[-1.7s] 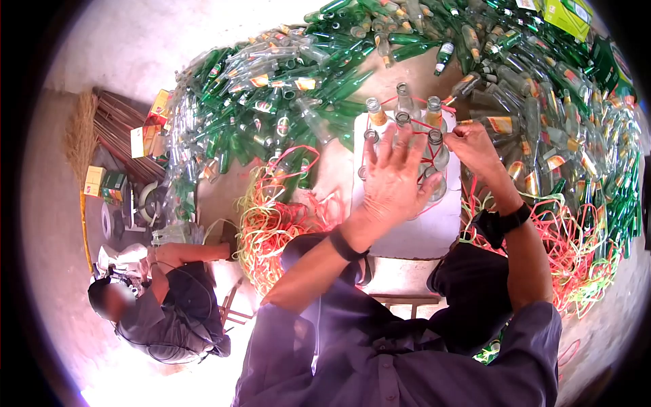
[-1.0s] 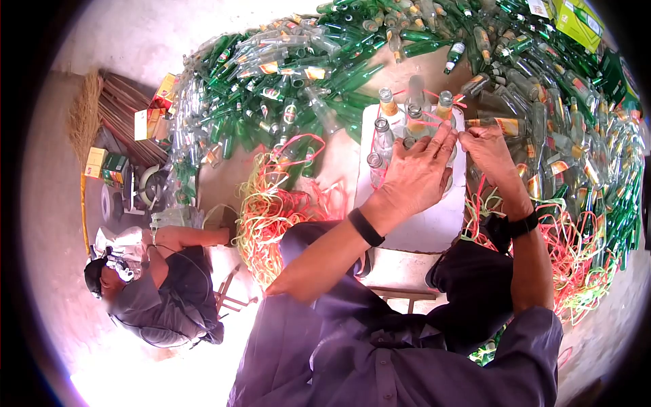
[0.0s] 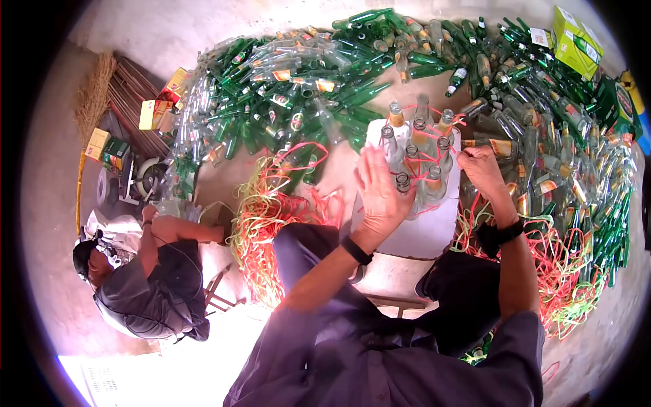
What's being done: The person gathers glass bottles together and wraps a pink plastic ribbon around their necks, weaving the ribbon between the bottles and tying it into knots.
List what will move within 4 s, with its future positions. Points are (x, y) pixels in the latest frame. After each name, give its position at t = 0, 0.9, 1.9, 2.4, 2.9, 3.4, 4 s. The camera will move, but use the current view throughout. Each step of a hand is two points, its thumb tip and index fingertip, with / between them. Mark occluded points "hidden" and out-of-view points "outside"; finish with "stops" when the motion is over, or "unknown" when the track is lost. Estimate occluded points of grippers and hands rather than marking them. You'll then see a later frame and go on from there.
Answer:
bundle of clear glass bottles: (417, 158) (409, 154) (408, 147) (415, 149) (412, 149) (403, 148) (408, 146)
pink plastic ribbon: (444, 158) (435, 158) (426, 172) (429, 171) (428, 172) (434, 163) (451, 155)
left hand: (413, 189)/(388, 144) (380, 169)/(364, 142) (419, 153)/(428, 132) (420, 163)/(437, 135) (417, 153)/(432, 137) stops
right hand: (459, 154)/(464, 167) (444, 169)/(453, 173) (429, 184)/(434, 187) (433, 183)/(437, 187) (429, 188)/(435, 192) (445, 174)/(450, 175) (455, 151)/(454, 154)

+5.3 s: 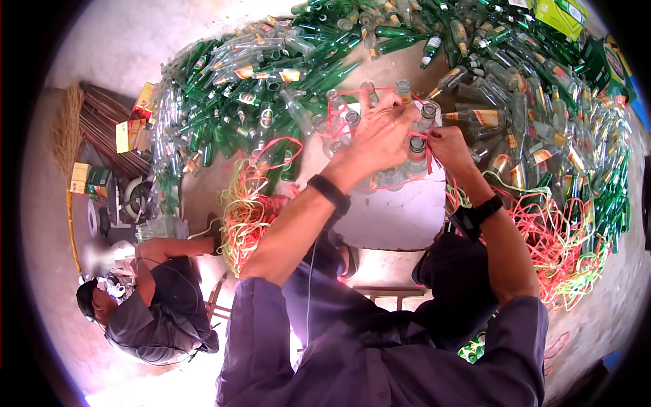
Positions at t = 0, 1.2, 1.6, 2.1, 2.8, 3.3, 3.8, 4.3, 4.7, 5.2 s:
pink plastic ribbon: (424, 137) (421, 135) (425, 137) (430, 143) (437, 140) (438, 134) (421, 106) (431, 117) (428, 135) (398, 166)
left hand: (400, 130)/(414, 117) (379, 102)/(387, 99) (404, 145)/(407, 113) (423, 152)/(417, 122) (421, 147)/(413, 120) (418, 147)/(408, 121) (413, 149)/(403, 117) (411, 154)/(405, 118) (361, 159)/(328, 144) (331, 130)/(330, 132)
right hand: (428, 134)/(432, 143) (426, 136)/(425, 143) (433, 133)/(444, 149) (436, 146)/(446, 160) (452, 142)/(462, 155) (451, 131)/(468, 144) (421, 84)/(434, 85) (429, 111)/(423, 112) (438, 117)/(429, 116) (419, 156)/(419, 164)

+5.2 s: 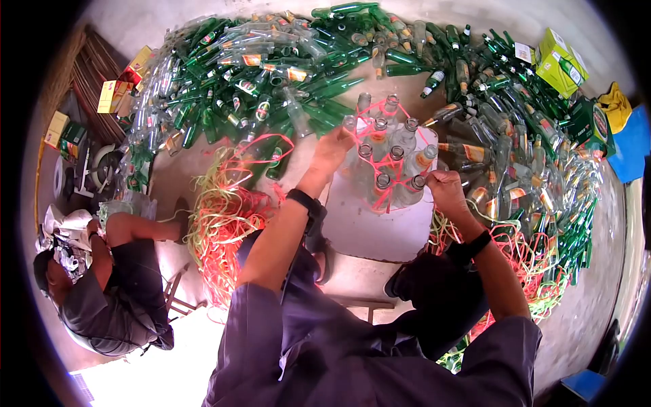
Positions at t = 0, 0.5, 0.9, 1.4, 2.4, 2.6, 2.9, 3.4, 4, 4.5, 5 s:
bundle of clear glass bottles: (389, 155) (376, 152) (374, 153) (374, 148) (381, 152) (385, 151) (392, 151) (396, 149) (400, 152) (393, 152) (390, 155)
pink plastic ribbon: (407, 181) (374, 123) (374, 124) (376, 122) (377, 124) (376, 126) (383, 128) (434, 169) stops
left hand: (353, 135)/(350, 137) (421, 189)/(418, 167) (420, 194)/(416, 185) (426, 191)/(426, 172) (426, 182)/(421, 164) (426, 180)/(428, 163) (430, 181)/(426, 175) (430, 182)/(427, 179) (435, 177)/(431, 173) (435, 175)/(429, 172) (427, 164)/(427, 163)
right hand: (429, 175)/(426, 182) (430, 175)/(429, 178) (431, 164)/(431, 162) (432, 162)/(434, 158) (425, 177)/(428, 175) (424, 178)/(429, 180) (437, 177)/(437, 174) (442, 176)/(444, 175) (424, 167)/(424, 174) (420, 170)/(422, 174) (420, 171)/(424, 177)

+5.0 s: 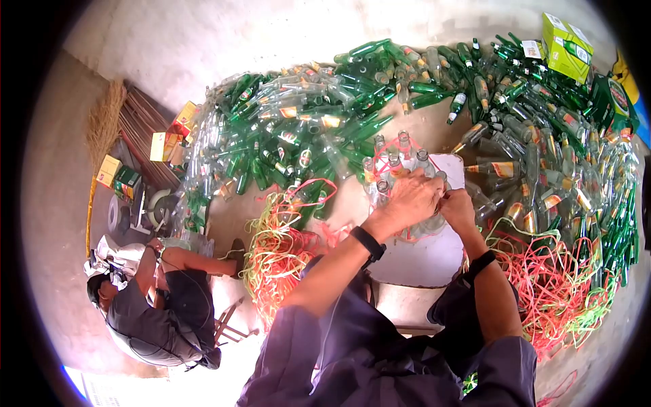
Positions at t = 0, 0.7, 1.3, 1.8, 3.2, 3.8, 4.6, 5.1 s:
pink plastic ribbon: (444, 195) (426, 192) (424, 194) (425, 195) (416, 203) (425, 204) stops
left hand: (435, 190)/(435, 188) (405, 180)/(409, 179) (401, 170)/(405, 169) (399, 177)/(410, 170) (381, 195)/(376, 150) (415, 209)/(418, 165) (413, 198)/(421, 184) (410, 199)/(419, 186)
right hand: (437, 197)/(444, 201) (438, 194)/(437, 196) (437, 194)/(436, 197) (441, 199)/(450, 207) (429, 204)/(434, 209) (426, 203)/(431, 207) (429, 210)/(434, 216) (430, 211)/(437, 214)

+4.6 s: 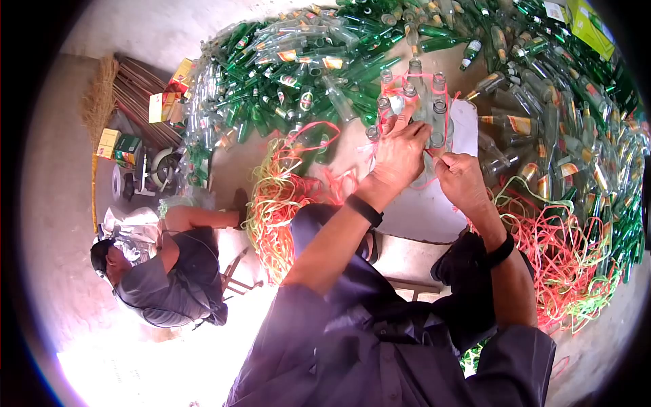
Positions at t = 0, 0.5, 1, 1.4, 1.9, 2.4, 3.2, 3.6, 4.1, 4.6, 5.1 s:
pink plastic ribbon: (432, 152) (433, 155) (429, 144) (440, 121) (446, 122) (447, 127) (453, 144) (456, 152) (457, 148) (460, 134) (486, 138)
left hand: (419, 143)/(428, 128) (416, 144)/(427, 130) (426, 145)/(425, 129) (427, 146)/(420, 117) (421, 151)/(427, 116) (422, 130)/(437, 110) (425, 129)/(438, 114) (429, 123)/(433, 121) stops
right hand: (437, 159)/(443, 165) (438, 159)/(446, 164) (437, 146)/(446, 147) (440, 121)/(448, 123) (448, 127)/(447, 131) (446, 134)/(446, 137) (460, 144)/(467, 159) (470, 165)/(472, 172) (466, 161)/(472, 157) (496, 137)/(494, 107) (571, 152)/(572, 128)

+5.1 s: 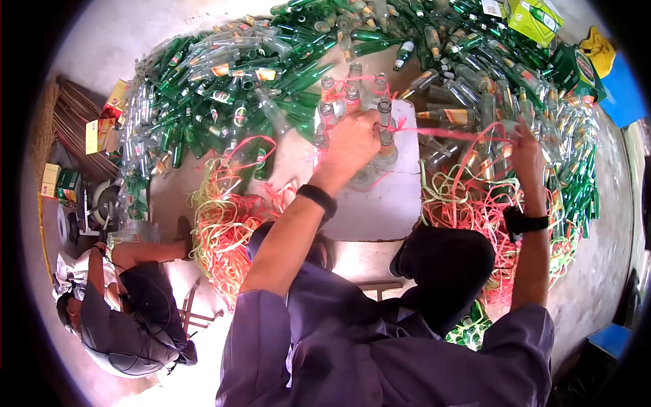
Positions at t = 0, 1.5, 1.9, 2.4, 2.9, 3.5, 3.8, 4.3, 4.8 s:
pink plastic ribbon: (432, 132) (386, 126) (374, 125) (370, 124) (368, 125) (377, 135) (394, 138) stops
left hand: (375, 124)/(375, 123) (358, 120)/(360, 111) (349, 113)/(346, 107) (339, 114)/(341, 113) (338, 114)/(342, 114) (339, 124)/(345, 114) (389, 143)/(384, 111) (394, 143)/(379, 112) (390, 142)/(374, 108)
right hand: (515, 135)/(515, 113) (402, 129)/(403, 128) (392, 130)/(394, 132) (388, 128)/(393, 132) (388, 127)/(390, 131) (402, 136)/(409, 142) (401, 137)/(412, 143) (405, 135)/(414, 142) (406, 134)/(419, 144)

